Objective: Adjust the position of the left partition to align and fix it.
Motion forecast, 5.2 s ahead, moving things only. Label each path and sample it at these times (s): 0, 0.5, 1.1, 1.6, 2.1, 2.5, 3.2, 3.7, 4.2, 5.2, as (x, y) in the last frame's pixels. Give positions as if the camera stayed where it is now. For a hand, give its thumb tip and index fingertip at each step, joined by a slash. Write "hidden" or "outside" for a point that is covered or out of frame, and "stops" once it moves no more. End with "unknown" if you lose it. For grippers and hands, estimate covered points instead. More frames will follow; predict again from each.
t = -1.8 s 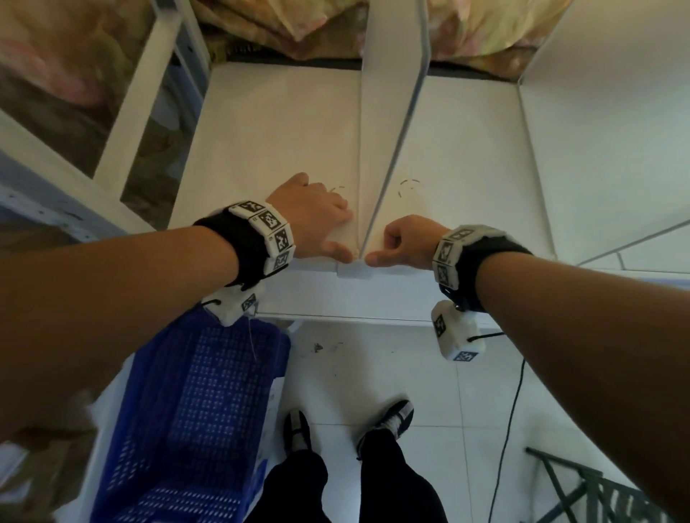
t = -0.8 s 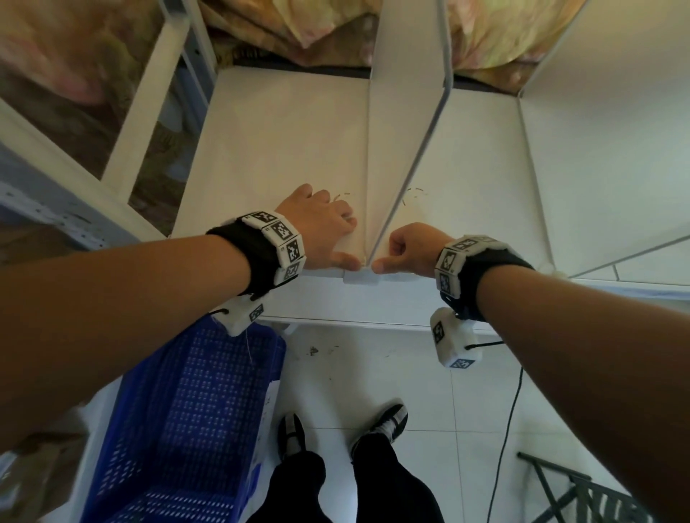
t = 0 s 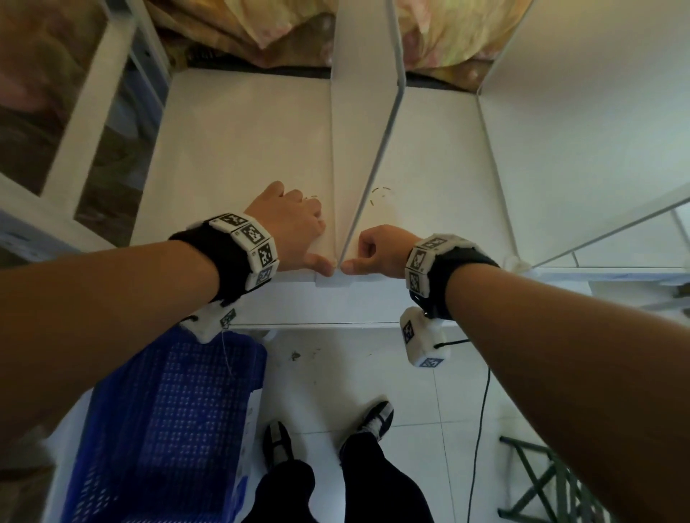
white partition panel: (363, 108) (360, 113) (361, 111) (361, 111) (361, 104) (359, 102) (361, 98) (362, 101) (356, 113) (386, 120)
left hand: (339, 269)/(317, 229) (341, 284)/(317, 238) (349, 280)/(310, 243) (349, 281)/(309, 244) (343, 274)/(315, 240) (343, 275)/(313, 242) (343, 276)/(314, 242) (346, 278)/(311, 246) (341, 279)/(316, 245) (488, 306)/(464, 300)
right hand: (340, 267)/(367, 259) (316, 245)/(347, 265) (331, 246)/(346, 256) (333, 246)/(346, 249) (338, 258)/(348, 268) (338, 256)/(347, 263) (337, 258)/(345, 267) (335, 257)/(346, 266) (336, 275)/(348, 271) (591, 325)/(592, 333)

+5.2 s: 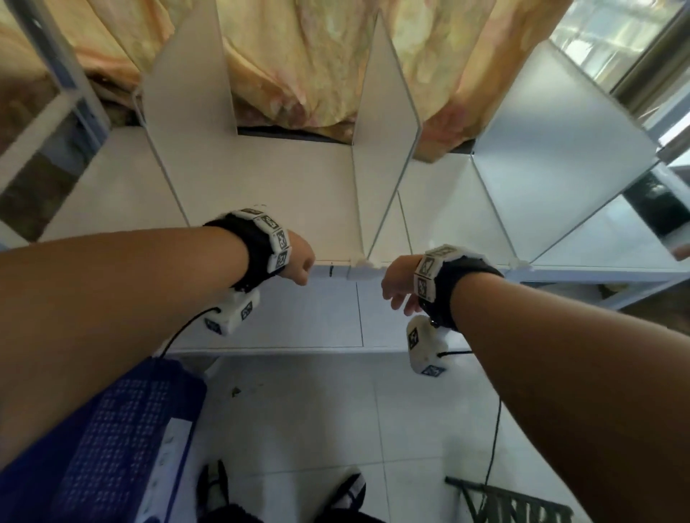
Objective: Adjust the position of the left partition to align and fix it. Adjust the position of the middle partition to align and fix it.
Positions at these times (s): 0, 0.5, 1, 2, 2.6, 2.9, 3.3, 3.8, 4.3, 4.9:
white partition panel: (383, 135) (383, 135) (391, 149) (386, 149) (357, 150) (360, 142) (355, 142) (364, 142) (364, 142) (352, 146)
left hand: (306, 277)/(290, 274) (342, 271)/(338, 258) (361, 269)/(345, 248) (366, 269)/(348, 254) (339, 270)/(331, 247) (324, 272)/(331, 242) (331, 270)/(328, 243) (332, 261)/(316, 248) (333, 262)/(314, 247) (335, 262)/(323, 250)
right hand: (390, 292)/(389, 297) (389, 274)/(398, 277) (367, 260)/(390, 266) (368, 263)/(387, 267) (344, 260)/(365, 262) (343, 262)/(366, 262) (338, 261)/(365, 260) (338, 262)/(364, 264) (339, 264)/(361, 266) (341, 262)/(365, 259)

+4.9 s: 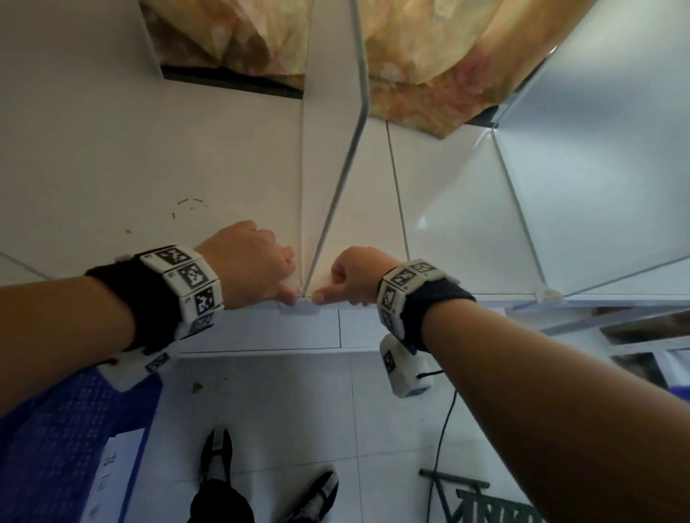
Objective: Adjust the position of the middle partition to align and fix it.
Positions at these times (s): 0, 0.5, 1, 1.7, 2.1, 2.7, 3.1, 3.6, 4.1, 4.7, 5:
white partition panel: (332, 124) (341, 114) (354, 120) (339, 124) (342, 119) (359, 126) (365, 133) (361, 135) (343, 125) (339, 109) (329, 116)
left hand: (302, 301)/(287, 275) (299, 299)/(283, 267) (297, 297)/(289, 266) (299, 299)/(288, 273) (298, 299)/(291, 267) (298, 306)/(282, 270) (284, 299)/(293, 265) (287, 305)/(274, 271) (292, 317)/(274, 281) (285, 308)/(279, 278) (251, 273)/(243, 250)
right hand: (311, 297)/(347, 294) (310, 298)/(345, 293) (308, 299)/(346, 298) (303, 294)/(346, 297) (306, 296)/(345, 290) (313, 296)/(344, 300) (316, 298)/(343, 300) (309, 304)/(340, 303) (297, 301)/(318, 297) (290, 279)/(307, 293) (303, 287)/(315, 290)

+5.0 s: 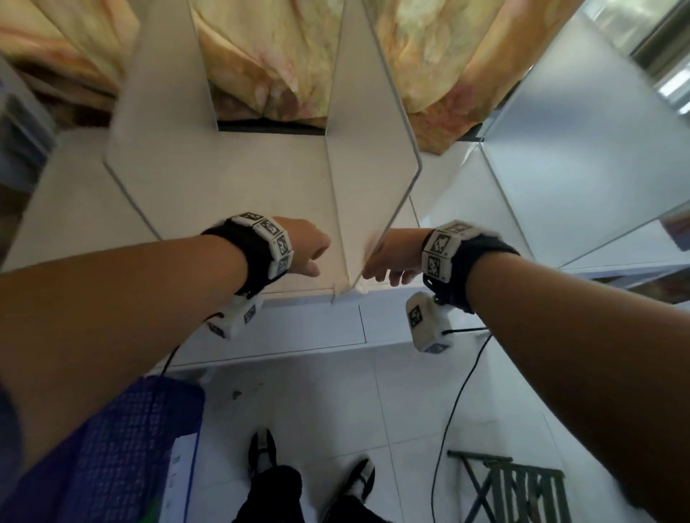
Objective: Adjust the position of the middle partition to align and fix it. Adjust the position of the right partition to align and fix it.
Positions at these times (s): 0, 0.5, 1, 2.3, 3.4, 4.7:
white partition panel: (582, 146) (582, 146) (582, 146) (562, 160) (551, 162) (502, 162)
left hand: (318, 272)/(310, 256) (339, 275)/(319, 270) (455, 290)/(430, 286) (547, 277)/(530, 267) (536, 273)/(525, 265) (478, 290)/(451, 271)
right hand: (364, 276)/(370, 278) (404, 271)/(402, 276) (557, 284)/(561, 296) (554, 270)/(570, 268) (541, 274)/(554, 263) (488, 282)/(489, 273)

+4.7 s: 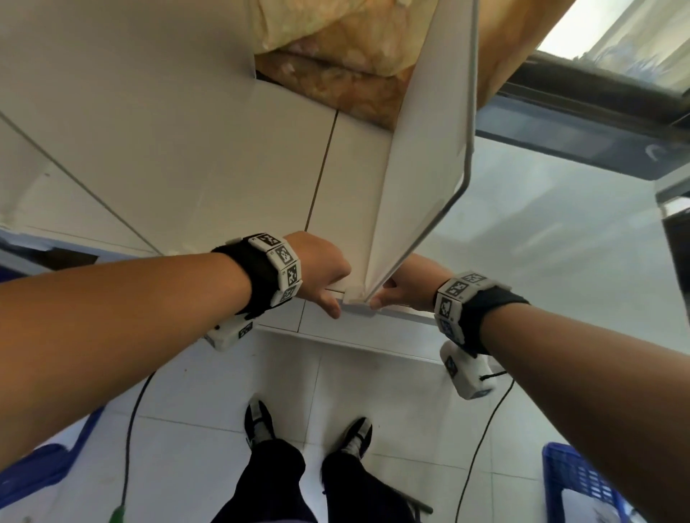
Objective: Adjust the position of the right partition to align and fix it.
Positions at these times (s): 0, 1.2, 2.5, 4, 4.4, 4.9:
white partition panel: (426, 151) (415, 164) (416, 153) (423, 155) (420, 156) (416, 148)
left hand: (342, 313)/(321, 278) (345, 298)/(325, 280) (349, 300)/(326, 280) (354, 301)/(333, 279) (353, 301)/(334, 278) (346, 311)/(333, 279)
right hand: (362, 307)/(382, 296) (360, 300)/(389, 297) (357, 300)/(385, 300) (365, 302)/(369, 298) (363, 299)/(368, 295) (370, 304)/(381, 300)

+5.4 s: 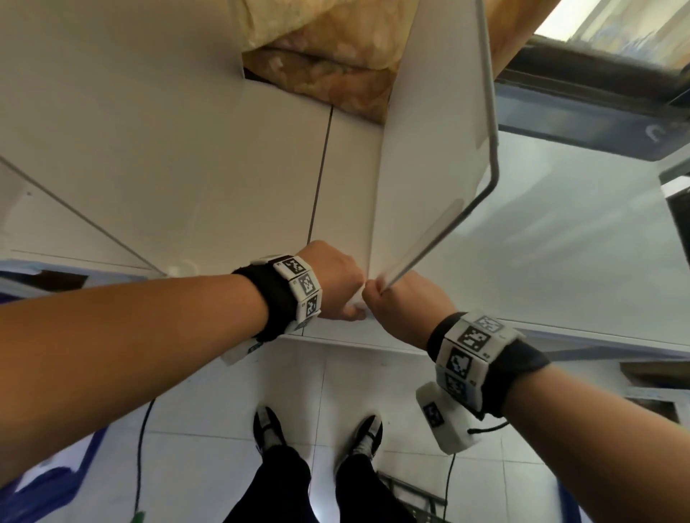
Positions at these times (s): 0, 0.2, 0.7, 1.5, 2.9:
left hand: (369, 307)/(341, 287) (368, 307)/(342, 287) (350, 315)/(338, 284) (374, 315)/(340, 288) (349, 300)/(335, 285)
right hand: (368, 280)/(376, 296) (367, 280)/(378, 297) (379, 304)/(411, 302) (362, 306)/(386, 315) (368, 304)/(398, 302)

